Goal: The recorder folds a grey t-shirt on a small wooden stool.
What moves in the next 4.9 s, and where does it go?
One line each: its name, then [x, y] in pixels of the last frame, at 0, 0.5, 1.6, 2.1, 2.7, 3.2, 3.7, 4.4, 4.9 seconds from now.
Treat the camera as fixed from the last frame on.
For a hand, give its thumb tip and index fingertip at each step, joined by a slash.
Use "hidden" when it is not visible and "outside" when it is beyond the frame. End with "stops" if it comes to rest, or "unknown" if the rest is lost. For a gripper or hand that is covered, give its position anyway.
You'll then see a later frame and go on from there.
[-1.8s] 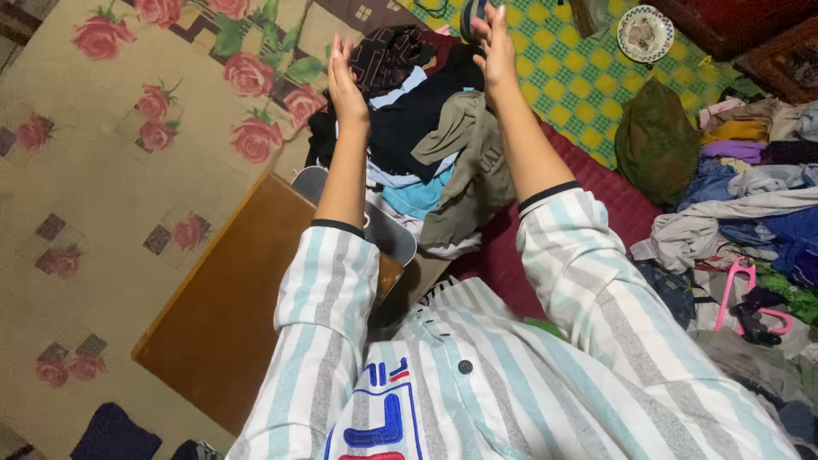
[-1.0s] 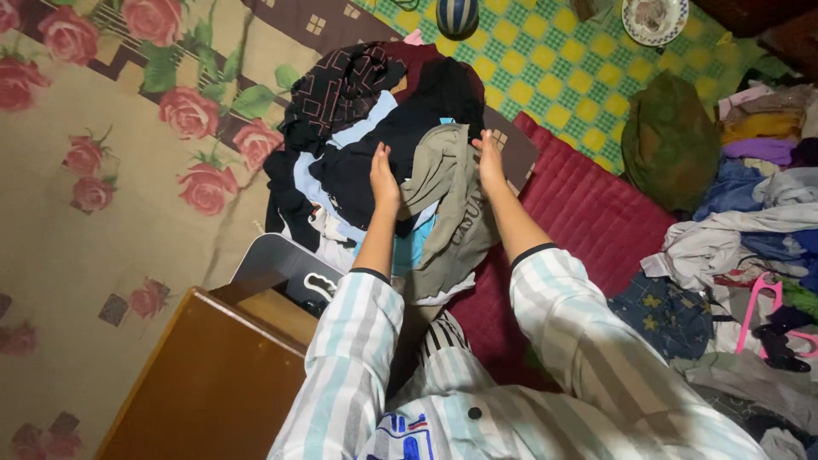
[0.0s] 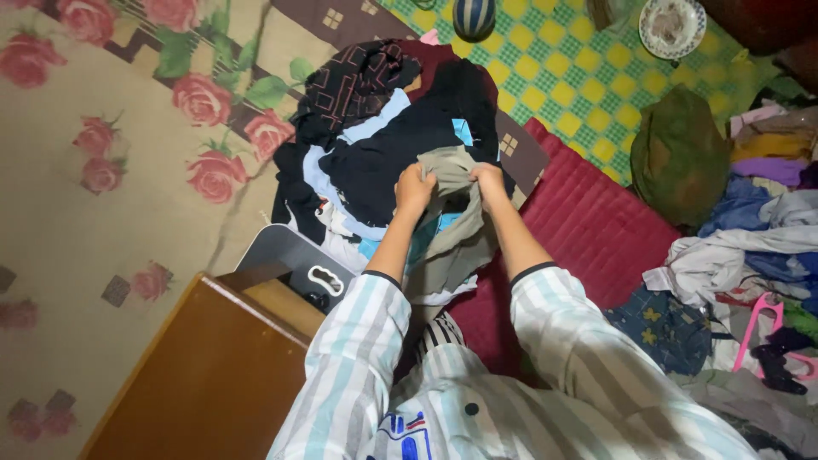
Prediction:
grey printed t-shirt: [451, 217] [442, 169] [370, 295] [348, 281] [352, 281] [361, 307] [373, 306] [411, 295] [518, 352]
left hand: [433, 174]/[427, 168] [346, 136]/[343, 129] [302, 356]/[303, 336] [354, 328]/[353, 312] [355, 318]/[347, 313] [364, 363]/[359, 357] [374, 371]/[360, 346] [383, 353]/[374, 344] [496, 412]/[485, 392]
right hand: [473, 174]/[473, 174] [526, 140]/[522, 128] [439, 318]/[421, 283] [447, 277]/[440, 264] [472, 245]/[473, 239] [495, 285]/[488, 267] [505, 270]/[498, 255] [534, 196]/[495, 188] unknown

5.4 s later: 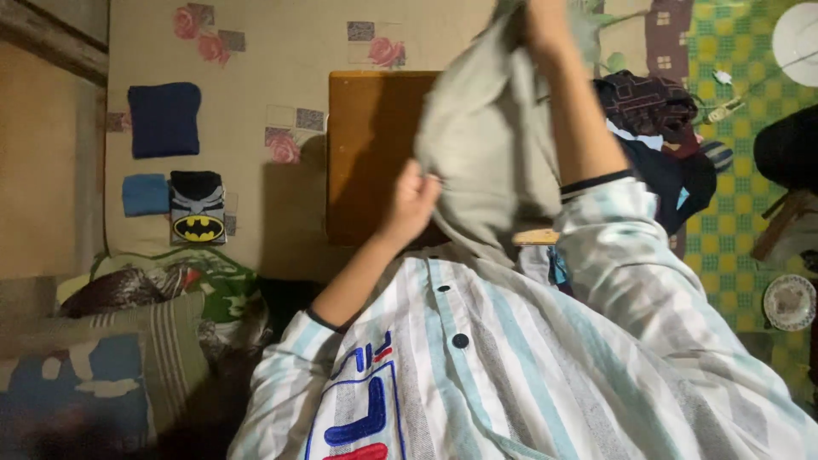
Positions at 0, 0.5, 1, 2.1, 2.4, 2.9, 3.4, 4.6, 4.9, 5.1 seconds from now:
grey printed t-shirt: [492, 141] [454, 141] [447, 142] [441, 134] [450, 126] [446, 132] [450, 132] [441, 138] stops
left hand: [435, 180]/[436, 179] [367, 183]/[361, 177] [345, 199]/[338, 178] [415, 146]/[408, 115] [416, 147]/[409, 115] [398, 145]/[394, 111] [414, 159]/[406, 125] [295, 153]/[299, 160] [321, 174]/[317, 195] [307, 174]/[305, 187]
right hand: [490, 4]/outside [458, 137]/[461, 113] [444, 165]/[453, 126] [522, 128]/[524, 126] [565, 36]/outside [501, 143]/[510, 116] [509, 164]/[522, 134] stops

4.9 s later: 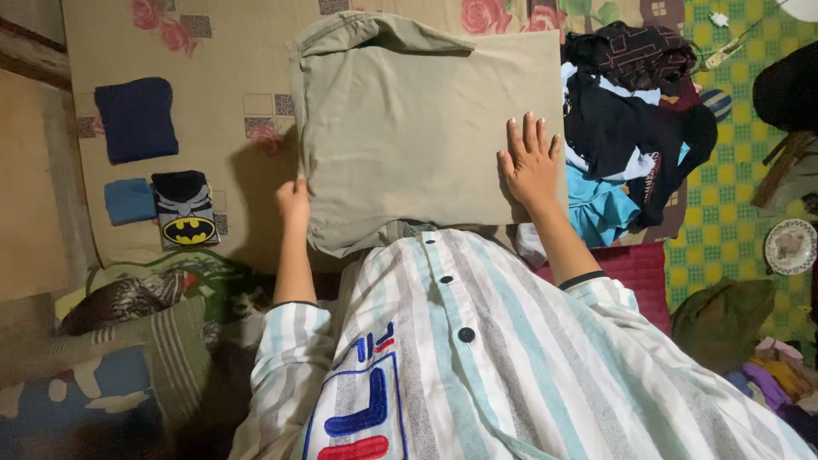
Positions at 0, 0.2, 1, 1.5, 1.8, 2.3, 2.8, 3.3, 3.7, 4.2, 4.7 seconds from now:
left hand: [304, 174]/[302, 196] [289, 177]/[289, 191] [352, 156]/[337, 132] [397, 162]/[379, 120] [399, 164]/[378, 119] [397, 162]/[378, 118] [397, 162]/[377, 118] [397, 161]/[377, 117] [397, 161]/[378, 117] [394, 166]/[376, 123] [334, 168]/[313, 138]
right hand: [501, 153]/[512, 120] [502, 154]/[512, 120] [500, 155]/[510, 121] [421, 158]/[423, 122] [419, 160]/[420, 122] [521, 120]/[551, 92] [421, 127]/[425, 89] [539, 97]/[571, 77] [408, 188]/[407, 148] [530, 152]/[545, 121] [531, 153]/[547, 123]

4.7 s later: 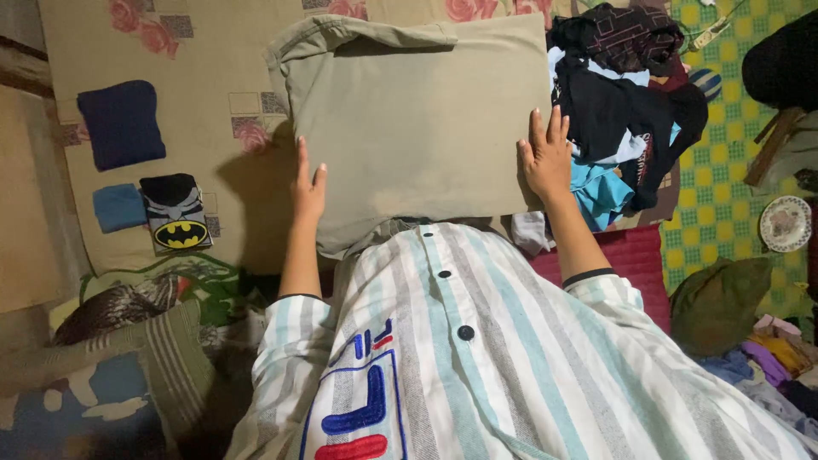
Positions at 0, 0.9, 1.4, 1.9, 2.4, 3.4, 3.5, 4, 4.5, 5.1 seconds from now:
grey printed t-shirt: [418, 121] [426, 123] [429, 123] [430, 88] [412, 74] [428, 97] [433, 105] [423, 109] [418, 106] [412, 95]
left hand: [323, 166]/[299, 137] [340, 244]/[363, 233] [320, 230]/[329, 219] [262, 96]/[266, 79] [269, 138]/[264, 133] [242, 153]/[242, 157] [255, 173]/[257, 176] [280, 180]/[281, 171] [289, 148]/[287, 146] [268, 138]/[270, 141]
right hand: [522, 142]/[536, 110] [542, 208]/[556, 184] [595, 182]/[597, 173] [619, 53]/[619, 44] [556, 113]/[550, 118] [628, 123]/[632, 121] [615, 146]/[615, 138] [594, 145]/[602, 126] [567, 127]/[561, 112] [543, 104]/[547, 87]

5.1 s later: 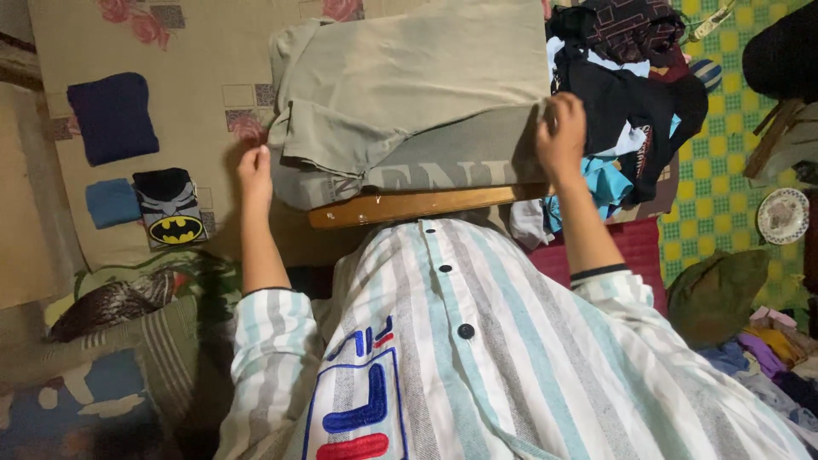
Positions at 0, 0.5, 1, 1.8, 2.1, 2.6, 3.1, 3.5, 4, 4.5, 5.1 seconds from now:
grey printed t-shirt: [412, 105] [412, 104] [414, 102] [424, 102] [429, 102] [426, 109] stops
left hand: [265, 147]/[266, 149] [266, 179]/[268, 177] [275, 181]/[263, 170] [365, 177]/[299, 149] [368, 178]/[300, 150] [368, 184]/[300, 158] [367, 185]/[308, 154] stops
right hand: [544, 116]/[548, 99] [501, 144]/[527, 106] [501, 146]/[529, 107] [520, 129]/[541, 97] [431, 152]/[412, 127] [390, 119]/[388, 107] [399, 137]/[395, 132] [381, 98]/[367, 49] [399, 85]/[406, 73] [358, 130]/[342, 108] [325, 167]/[304, 141]

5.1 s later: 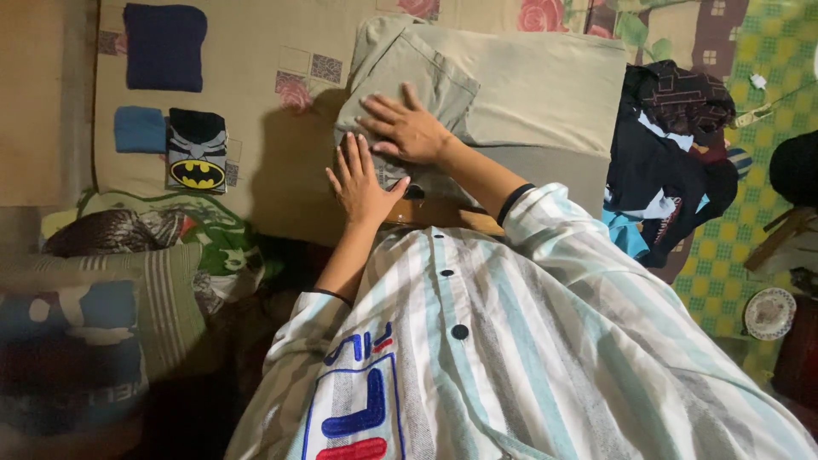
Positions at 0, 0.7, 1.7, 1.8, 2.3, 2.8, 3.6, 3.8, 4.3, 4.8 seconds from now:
grey printed t-shirt: [479, 118] [476, 116] [478, 113] [479, 112] [479, 133] [484, 132] [482, 137] stops
left hand: [407, 180]/[358, 135] [422, 153]/[391, 100] [427, 172]/[398, 108] [426, 179]/[396, 111] [426, 204]/[391, 140] [388, 136]/[374, 113] [347, 51]/[342, 57] [348, 46]/[339, 48] [355, 75]/[345, 70] [331, 80]/[330, 90]
right hand: [371, 148]/[356, 118] [456, 97]/[477, 95] [533, 168]/[579, 134] [531, 170]/[578, 135] [527, 193]/[574, 159] [523, 186]/[565, 150] [527, 191]/[565, 156] stops

